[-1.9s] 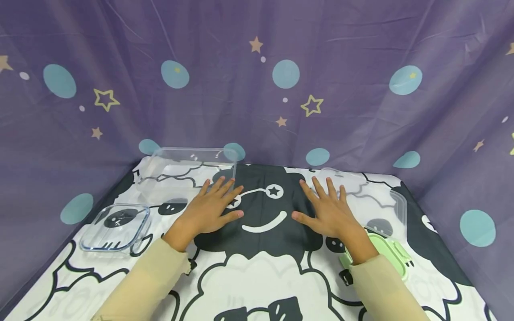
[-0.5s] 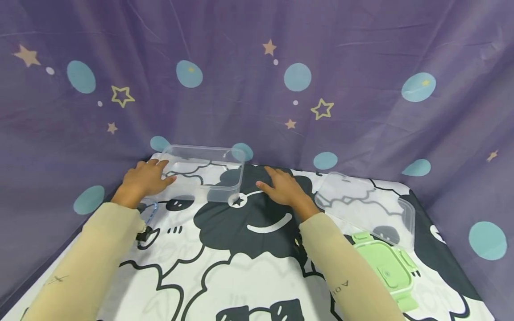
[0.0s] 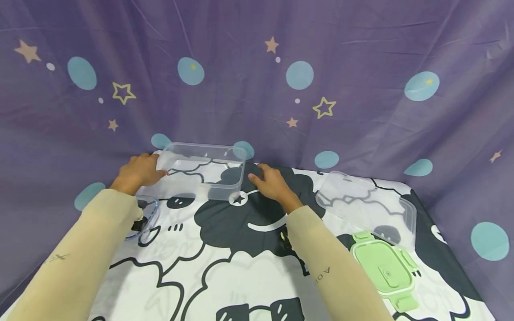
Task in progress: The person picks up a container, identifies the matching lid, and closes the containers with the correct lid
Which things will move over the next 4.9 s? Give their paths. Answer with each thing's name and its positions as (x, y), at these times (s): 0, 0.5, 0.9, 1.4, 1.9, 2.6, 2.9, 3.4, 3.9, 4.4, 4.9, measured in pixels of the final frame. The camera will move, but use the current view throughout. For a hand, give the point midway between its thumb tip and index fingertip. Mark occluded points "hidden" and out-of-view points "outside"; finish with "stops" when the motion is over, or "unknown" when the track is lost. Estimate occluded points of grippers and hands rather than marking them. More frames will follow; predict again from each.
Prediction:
clear rectangular plastic container: (198, 172) (198, 172) (196, 171) (196, 171) (196, 170) (214, 164) (223, 165) (240, 166) (258, 171) (271, 177) (276, 182)
left hand: (155, 163) (145, 164) (147, 170) (151, 170) (148, 169) (163, 163) (173, 164) (189, 166) (207, 171) (219, 175) (224, 179)
right hand: (247, 170) (240, 171) (236, 173) (236, 173) (235, 172) (250, 170) (261, 170) (279, 172) (300, 177) (315, 185) (318, 193)

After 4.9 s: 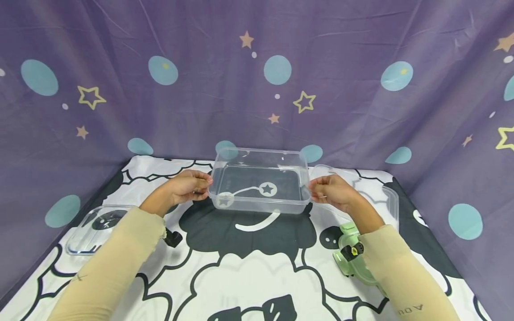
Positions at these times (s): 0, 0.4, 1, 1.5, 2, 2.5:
right hand: (303, 188) (303, 191) (302, 191) (302, 191) (317, 184) (346, 186)

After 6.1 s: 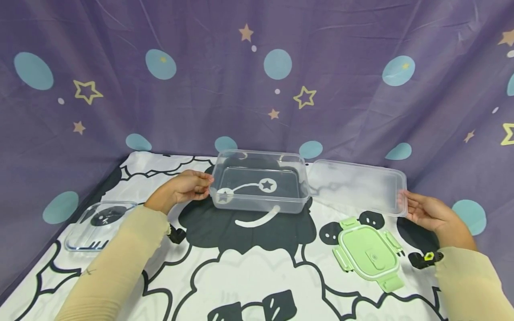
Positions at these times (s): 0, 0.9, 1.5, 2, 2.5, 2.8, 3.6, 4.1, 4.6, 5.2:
clear rectangular plastic lid: (356, 187) (368, 180) (358, 166) (348, 153) (325, 149) (308, 148) (274, 144) (266, 147) (263, 148) (262, 150)
left hand: (207, 181) (207, 181) (207, 181) (208, 180) (206, 166) (206, 151) (217, 137) (213, 137) (210, 143) (209, 147)
right hand: (398, 193) (414, 179) unknown

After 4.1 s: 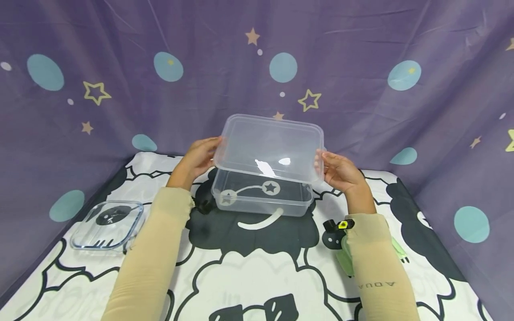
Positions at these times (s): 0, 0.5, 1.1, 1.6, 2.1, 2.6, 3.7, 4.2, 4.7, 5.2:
clear rectangular plastic lid: (271, 149) (267, 150) (266, 152) (266, 152) (267, 146) (267, 145) (265, 145) (265, 145) (266, 152) (263, 166)
left hand: (218, 139) (215, 144) (214, 148) (213, 149) (212, 146) (209, 145) (208, 146) (206, 148) (207, 152) (203, 158)
right hand: (314, 153) (308, 153) (308, 153) (309, 154) (312, 151) (312, 152) (311, 152) (313, 153) (313, 161) (312, 170)

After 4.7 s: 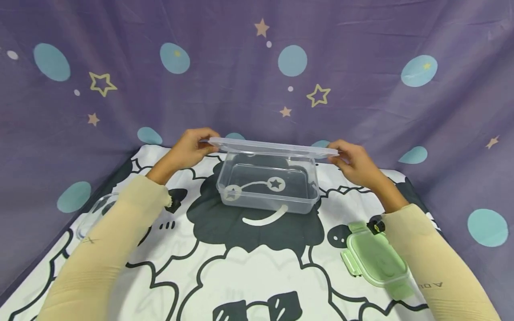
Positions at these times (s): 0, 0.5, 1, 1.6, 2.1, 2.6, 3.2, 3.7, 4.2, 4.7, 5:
clear rectangular plastic lid: (273, 148) (270, 162) (270, 167) (269, 170) stops
left hand: (214, 147) (210, 153) (211, 158) (212, 164) (212, 166) (212, 167) (220, 160) (230, 150) stops
right hand: (321, 158) (320, 167) (316, 173) (311, 175) (312, 175) (312, 176) (309, 169) (298, 161) (298, 156) stops

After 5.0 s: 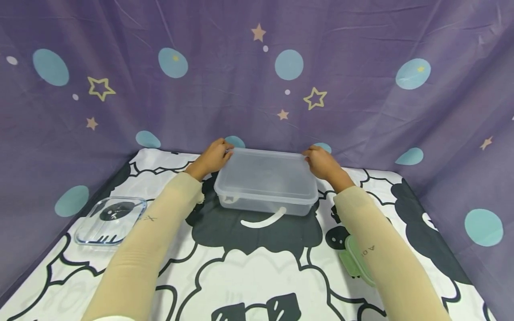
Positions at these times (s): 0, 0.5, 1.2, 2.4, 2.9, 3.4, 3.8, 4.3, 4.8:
left hand: (228, 150) (228, 150) (228, 151) (224, 179) (218, 195) stops
right hand: (299, 157) (298, 157) (299, 157) (299, 183) (302, 199) stops

